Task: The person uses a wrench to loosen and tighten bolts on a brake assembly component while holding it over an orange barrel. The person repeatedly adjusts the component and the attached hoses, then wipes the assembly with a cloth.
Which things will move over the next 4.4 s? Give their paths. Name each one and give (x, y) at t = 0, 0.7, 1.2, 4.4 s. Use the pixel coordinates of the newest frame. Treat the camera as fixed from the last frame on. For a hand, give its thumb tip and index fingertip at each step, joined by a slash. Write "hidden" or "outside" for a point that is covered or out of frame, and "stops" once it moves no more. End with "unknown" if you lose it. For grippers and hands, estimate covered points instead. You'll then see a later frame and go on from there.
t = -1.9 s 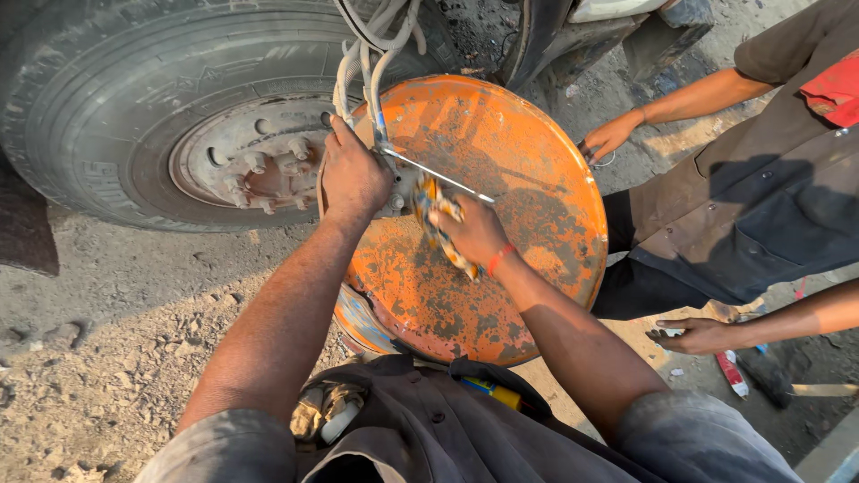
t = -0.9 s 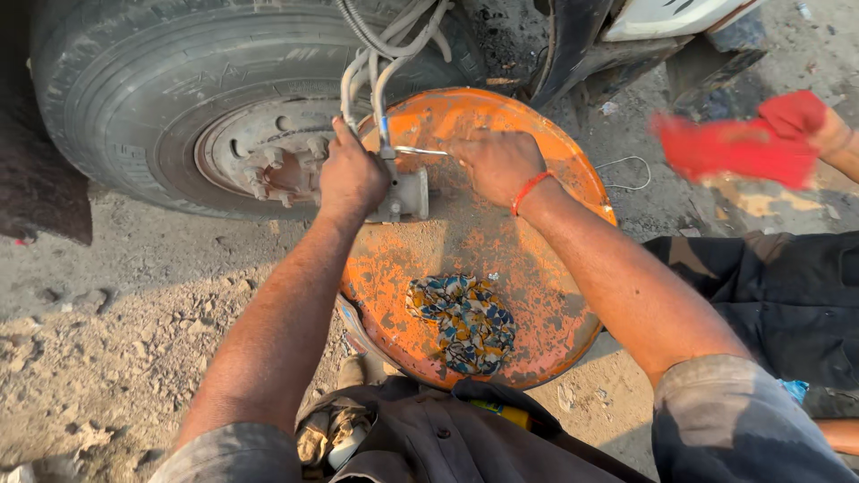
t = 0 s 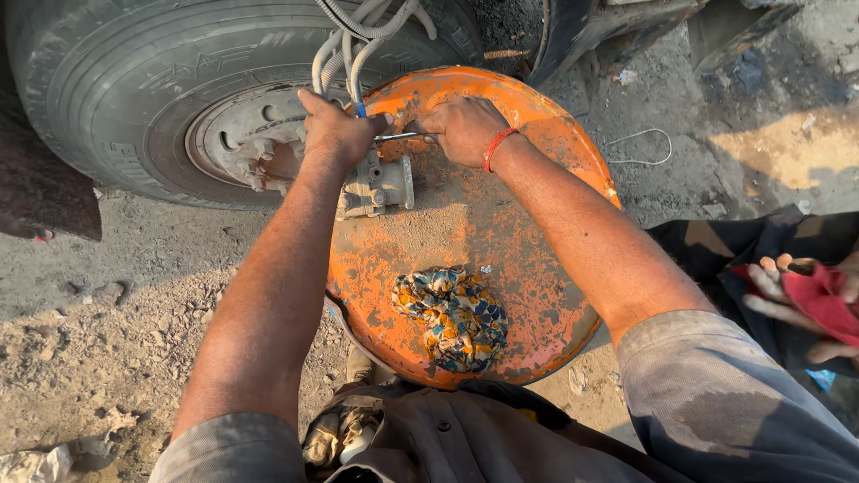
left hand: (388, 118)/(297, 88) (376, 100)/(319, 97) (392, 132)/(324, 100) (391, 130)/(318, 102)
right hand: (438, 132)/(430, 137) (428, 134)/(426, 133) (428, 72)/(446, 80) (433, 51)/(430, 52)

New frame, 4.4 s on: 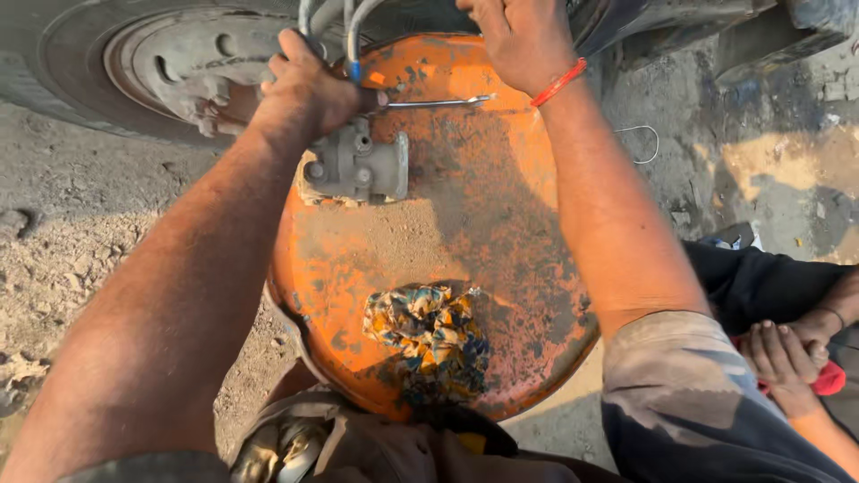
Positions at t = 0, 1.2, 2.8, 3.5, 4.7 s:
silver wrench: (427, 103) (479, 108) hidden (463, 127) (450, 118)
grey metal brake valve with hoses: (353, 165) (374, 163) (372, 168) (373, 167) (379, 164)
left hand: (385, 101)/(292, 43) (386, 75)/(320, 36) (405, 108)/(308, 33) (393, 56)/(314, 24) (398, 174)/(326, 107)
right hand: (458, 9)/(453, 8) (495, 119)/(502, 109) unknown

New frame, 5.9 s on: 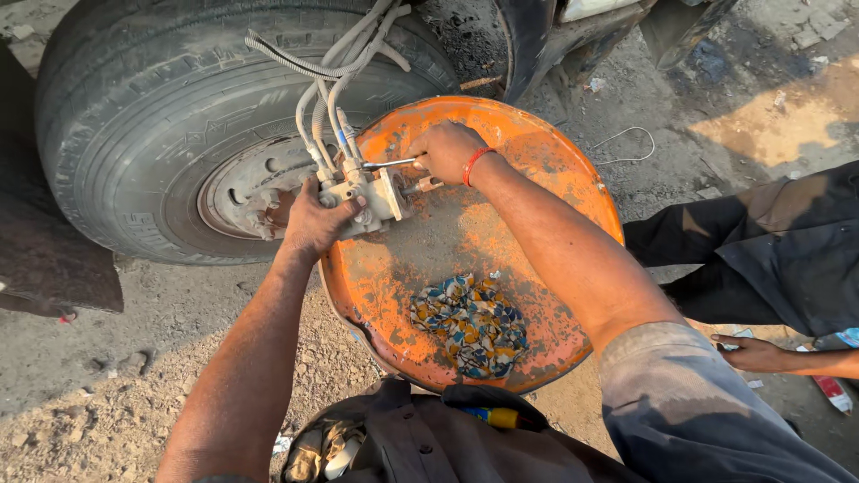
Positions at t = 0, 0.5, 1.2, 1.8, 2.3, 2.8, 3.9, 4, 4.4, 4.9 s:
silver wrench: (409, 161) (415, 163) (432, 155) (393, 175) (393, 174) (392, 171) (405, 158) (405, 158) (400, 171) (401, 174)
grey metal brake valve with hoses: (362, 201) (394, 201) (360, 217) (361, 222) (359, 220) (362, 215) (370, 204) (371, 207) (358, 210) (363, 227)
left hand: (367, 201)/(333, 178) (402, 211)/(343, 155) (387, 215)/(366, 217) (369, 206)/(362, 221) (367, 204)/(359, 224) (371, 202)/(363, 219) (375, 193)/(357, 185) (376, 199)/(365, 196) (374, 204)/(358, 200) (383, 212)/(364, 231)
right hand: (418, 164)/(409, 162) (433, 172)/(423, 161) (446, 151)/(434, 151) (411, 174)/(402, 175) (409, 172)/(399, 172) (400, 165)/(402, 164) unknown

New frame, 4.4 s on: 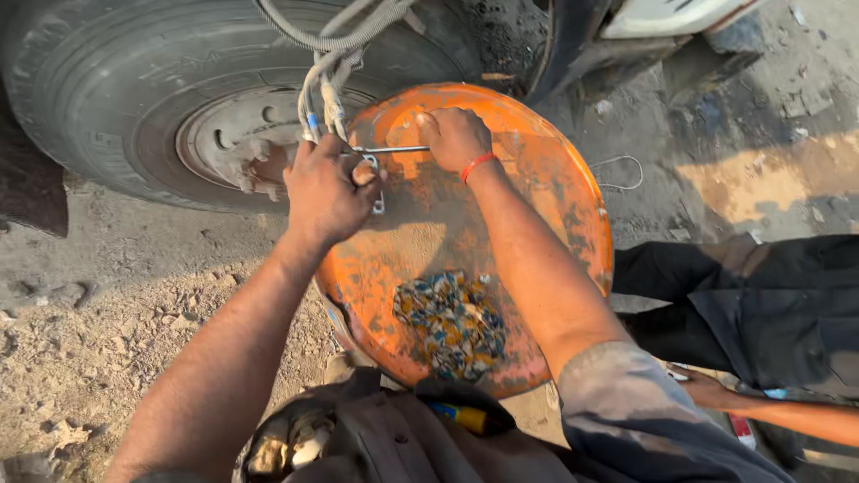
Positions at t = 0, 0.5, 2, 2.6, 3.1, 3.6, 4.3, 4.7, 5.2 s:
silver wrench: (412, 149) (416, 153) (432, 148) (400, 168) (423, 161) (408, 160) (398, 165) (403, 164) (422, 156)
grey metal brake valve with hoses: (364, 181) (366, 200) (391, 193) (358, 203) (359, 204) (357, 206) (358, 207) (365, 207) (372, 201)
left hand: (383, 179)/(365, 170) (390, 189)/(365, 205) (406, 183)/(393, 184) (364, 186)/(354, 204) (359, 182)/(349, 207) (356, 189)/(346, 202) (347, 190)/(350, 179) (360, 188)/(360, 178) (370, 185)/(367, 169)
right hand: (421, 116)/(426, 123) (427, 157)/(433, 157) (509, 8)/outside (399, 180)/(398, 174) (449, 172)/(441, 169) (427, 158)/(431, 160) (410, 164)/(422, 169) (422, 160)/(426, 162) (419, 119)/(448, 122)

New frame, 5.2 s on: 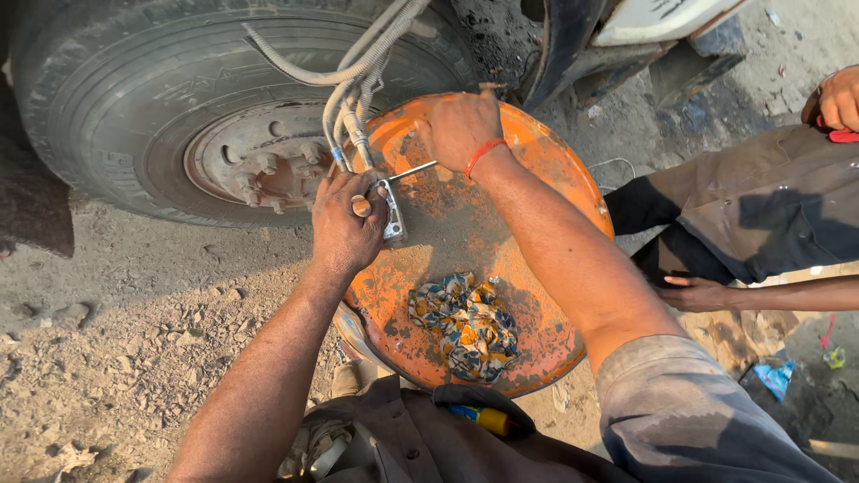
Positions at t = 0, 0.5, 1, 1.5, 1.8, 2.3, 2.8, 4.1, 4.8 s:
silver wrench: (429, 165) (431, 162) (439, 159) (423, 164) (431, 166) (396, 196) (416, 196) (409, 173) (407, 174)
grey metal brake valve with hoses: (384, 209) (390, 204) (382, 204) (385, 201) (376, 205) (367, 207) (366, 218) stops
left hand: (381, 194)/(377, 179) (387, 196)/(382, 174) (392, 191)/(379, 173) (388, 191)/(375, 174) (394, 203)/(380, 179) (364, 184)/(349, 172) (345, 199)/(345, 204) (333, 209)/(346, 201) (336, 211)/(351, 195)
right hand: (424, 130)/(451, 132) (529, 18)/outside (461, 96)/(459, 68) unknown

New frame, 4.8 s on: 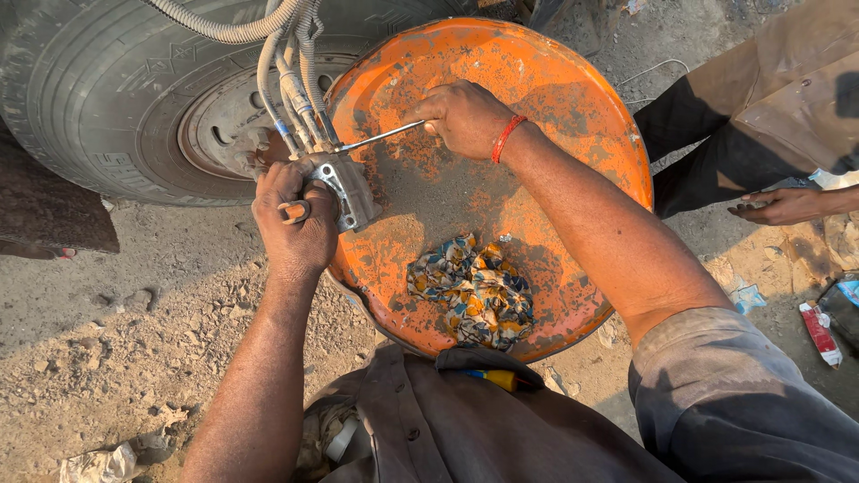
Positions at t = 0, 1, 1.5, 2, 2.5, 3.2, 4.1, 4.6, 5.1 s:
left hand: (309, 192)/(323, 171) (314, 190)/(322, 179) (314, 190)/(325, 170) (317, 189)/(325, 168) (317, 192)/(325, 181) (317, 189)/(323, 186) (326, 191)/(328, 167) (328, 178)/(328, 156) (319, 186)/(321, 163)
right hand: (428, 128)/(413, 121) (430, 130)/(415, 122) (405, 102)/(408, 79) (407, 143)/(405, 143) (416, 139)/(401, 138) (394, 124)/(398, 110) unknown

